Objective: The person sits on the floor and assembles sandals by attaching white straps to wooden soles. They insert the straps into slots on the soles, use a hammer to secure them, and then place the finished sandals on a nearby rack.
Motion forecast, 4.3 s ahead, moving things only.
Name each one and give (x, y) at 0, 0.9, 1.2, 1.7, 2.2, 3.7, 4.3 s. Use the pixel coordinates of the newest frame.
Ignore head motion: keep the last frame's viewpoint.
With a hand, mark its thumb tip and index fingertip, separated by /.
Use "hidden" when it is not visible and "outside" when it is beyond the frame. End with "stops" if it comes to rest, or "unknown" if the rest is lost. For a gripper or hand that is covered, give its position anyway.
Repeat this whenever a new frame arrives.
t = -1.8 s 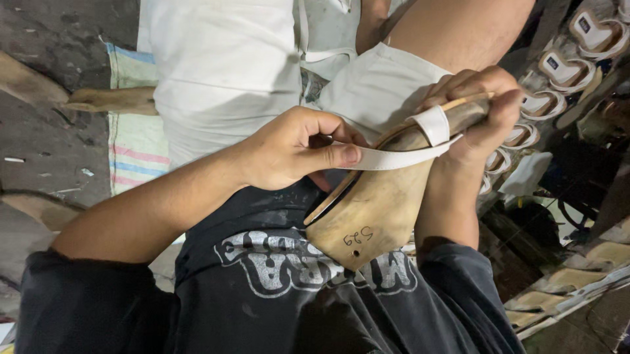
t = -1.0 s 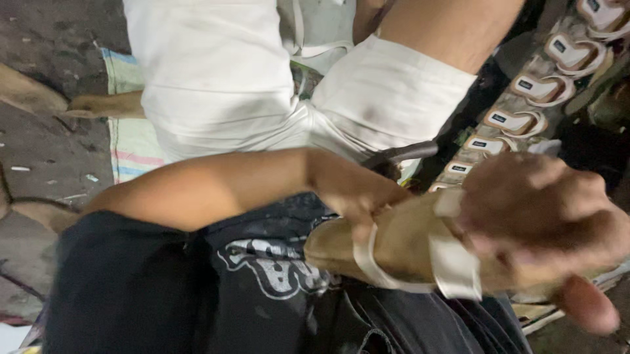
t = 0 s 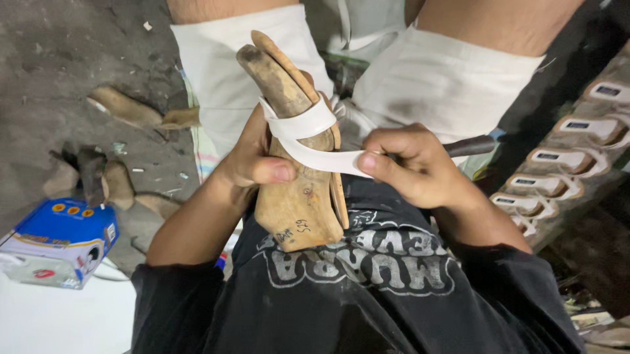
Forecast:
light wooden shoe last: (292, 167) (334, 199) (436, 80) (380, 43) (370, 52) (333, 77) (336, 69)
sandal with crossed white straps: (315, 133) (347, 176) (500, 102) (401, 44) (385, 57) (345, 75) (347, 63)
hammer with wooden handle: (463, 148) (463, 148) (463, 148) (451, 177) (552, 257) outside (454, 74)
left hand: (290, 170)/(313, 87) (342, 170)/(360, 37) (351, 183)/(302, 54) (334, 43)/outside (343, 26)/outside (318, 51)/(279, 15) (326, 46)/(288, 11)
right hand: (366, 163)/(375, 176) (363, 262)/(317, 189) (457, 169)/(469, 18) (443, 202)/(470, 181) (464, 158)/(464, 152) (458, 187)/(451, 172) (452, 129)/(435, 146)

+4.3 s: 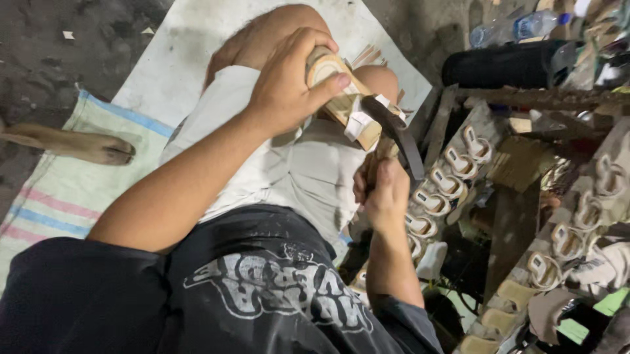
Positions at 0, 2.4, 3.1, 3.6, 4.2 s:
light wooden shoe last: (343, 101) (353, 87) (353, 84) (351, 87) (349, 93)
sandal with crossed white straps: (351, 100) (359, 84) (355, 81) (352, 85) (354, 91)
hammer with wooden handle: (389, 143) (452, 216) hidden hidden hidden
left hand: (344, 84)/(328, 53) (340, 44)/(331, 14) (333, 42)/(324, 16) (332, 44)/(326, 17) (336, 50)/(325, 23)
right hand: (387, 172)/(370, 186) (435, 244)/(396, 228) (402, 209)/(370, 213) (437, 236)/(409, 244) (438, 235)/(411, 242)

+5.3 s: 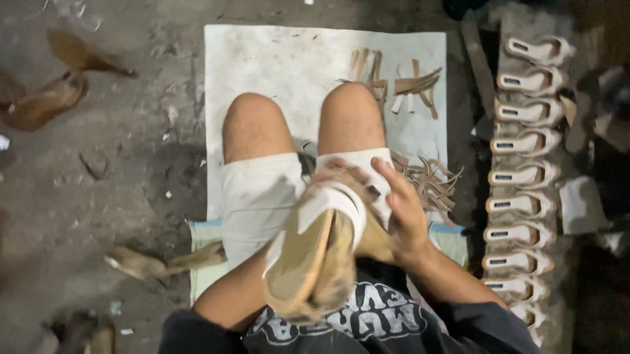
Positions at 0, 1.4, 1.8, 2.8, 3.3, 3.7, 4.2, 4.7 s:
light wooden shoe last: (349, 241) hidden (357, 162) (339, 201) (300, 197) (286, 186) (201, 256) (180, 239)
sandal with crossed white straps: (303, 246) (222, 169) (234, 149) hidden hidden hidden hidden hidden
left hand: (275, 153)/(311, 140) (105, 164)/(179, 129) (120, 125)/(199, 95) (325, 177)/(325, 164) (297, 175)/(296, 160) (292, 206)/(276, 176) (196, 250)/(206, 255) (161, 259)/(159, 266)
right hand: (366, 236)/(390, 193) (309, 183)/(301, 180) (340, 185)/(319, 192) outside (306, 91)/(295, 89) (306, 96)/(302, 80) (317, 190)/(314, 180) (325, 180)/(324, 171)

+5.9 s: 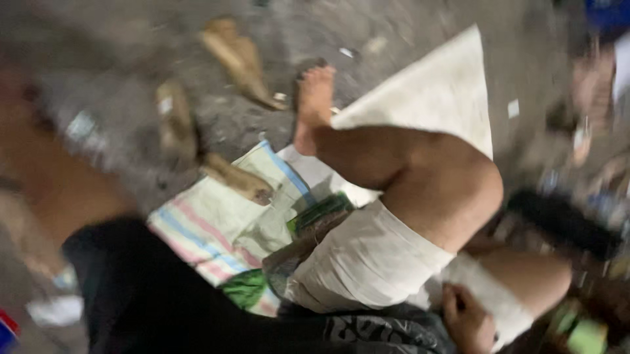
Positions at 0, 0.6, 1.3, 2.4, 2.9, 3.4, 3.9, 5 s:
dark slotted wooden shoe last: hidden (159, 96) outside outside outside outside outside outside
tan insole with white label strip: hidden hidden hidden hidden hidden (534, 290) outside outside
left hand: (199, 45)/(199, 55) (204, 117)/(209, 119) (518, 286)/(546, 269) outside outside (551, 265)/(574, 285) (578, 350)/outside (535, 351)/outside
right hand: (445, 288)/(449, 282) (482, 328)/(484, 323) outside outside outside outside outside outside

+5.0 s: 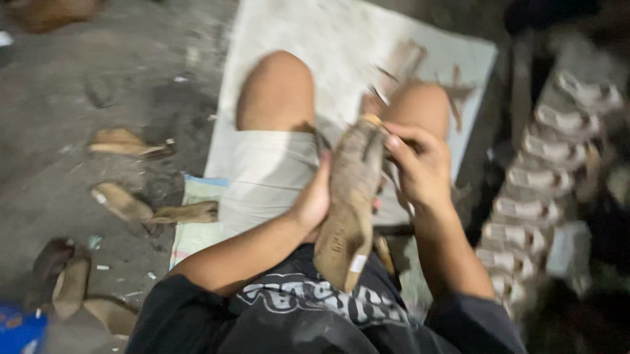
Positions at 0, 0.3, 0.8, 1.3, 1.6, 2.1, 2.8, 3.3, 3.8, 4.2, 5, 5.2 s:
dark slotted wooden shoe last: (351, 202) (353, 201) (348, 201) (350, 195) (353, 191) (341, 182) (328, 185) (333, 182) (339, 180) (363, 174) (337, 183) (335, 185)
tan insole with white label strip: (362, 128) (369, 128) (364, 134) (361, 134) (364, 132) (343, 123) (322, 131) (331, 133) (337, 131) (364, 121) (346, 124) (342, 128)
long tapered white strap: hidden hidden hidden hidden hidden hidden hidden (396, 137) (391, 146) (429, 152) (419, 180) (381, 180)
left hand: (325, 150)/(378, 167) (327, 150)/(381, 169) (324, 157)/(375, 178) (333, 148)/(359, 149) (360, 163)/(359, 143) (339, 143)/(337, 131) (324, 147)/(318, 139) (332, 148)/(326, 138) (337, 147)/(332, 139) (364, 143)/(357, 123) (340, 147)/(340, 129) (339, 148)/(338, 133)
right hand: (393, 143)/(390, 131) (392, 148)/(391, 133) (383, 151)/(383, 139) (378, 149)/(384, 139) (407, 165)/(412, 147) (410, 192)/(410, 191) (384, 146)/(389, 143) (390, 147)/(395, 147) (391, 142)/(395, 143) (434, 151)/(444, 144) (413, 179)/(415, 181) (378, 185)/(383, 184)

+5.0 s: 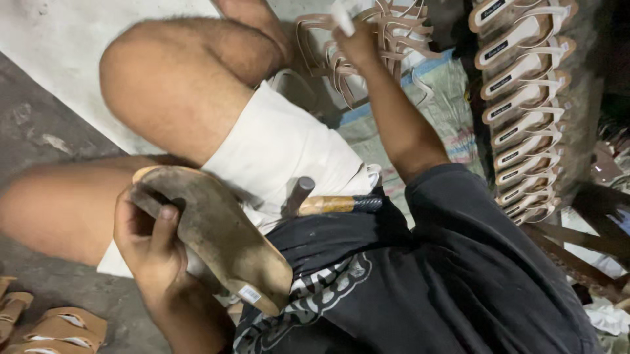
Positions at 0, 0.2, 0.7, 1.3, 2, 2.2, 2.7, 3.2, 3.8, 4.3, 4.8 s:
dark slotted wooden shoe last: (217, 239) (218, 238) (214, 226) (229, 266) (215, 310) (216, 307) (212, 317) (202, 323) (207, 324) (212, 331) (212, 324)
tan insole with white label strip: (150, 174) (157, 173) (153, 162) (157, 208) (136, 253) (137, 250) (131, 258) (115, 279) (120, 274) (132, 280) (126, 270)
V-shaped white strap: (285, 81) (285, 81) (285, 76) (206, 179) outside outside outside outside outside outside hidden
long tapered white strap: (343, 20) (310, 56) (300, 72) (428, 22) (276, 202) (347, 224) (235, 274) (316, 202) (270, 243) (226, 286) (197, 314)
left hand: (176, 207)/(155, 183) (178, 203)/(162, 179) (173, 194)/(159, 171) (196, 238)/(164, 202) (191, 288)/(152, 258) (192, 288)/(154, 255) (188, 297)/(152, 259) (172, 310)/(136, 279) (179, 309)/(141, 276) (187, 321)/(154, 274) outside/(117, 289)
right hand: (335, 29)/(340, 24) (311, 66)/(316, 56) (300, 88)/(303, 76) (346, 60)/(353, 51) (273, 196)/(263, 188) (369, 191)/(341, 191) (232, 273)/(239, 247) (318, 181)/(319, 173) (277, 238)/(279, 221) (230, 274)/(225, 264) (226, 273)/(210, 273)

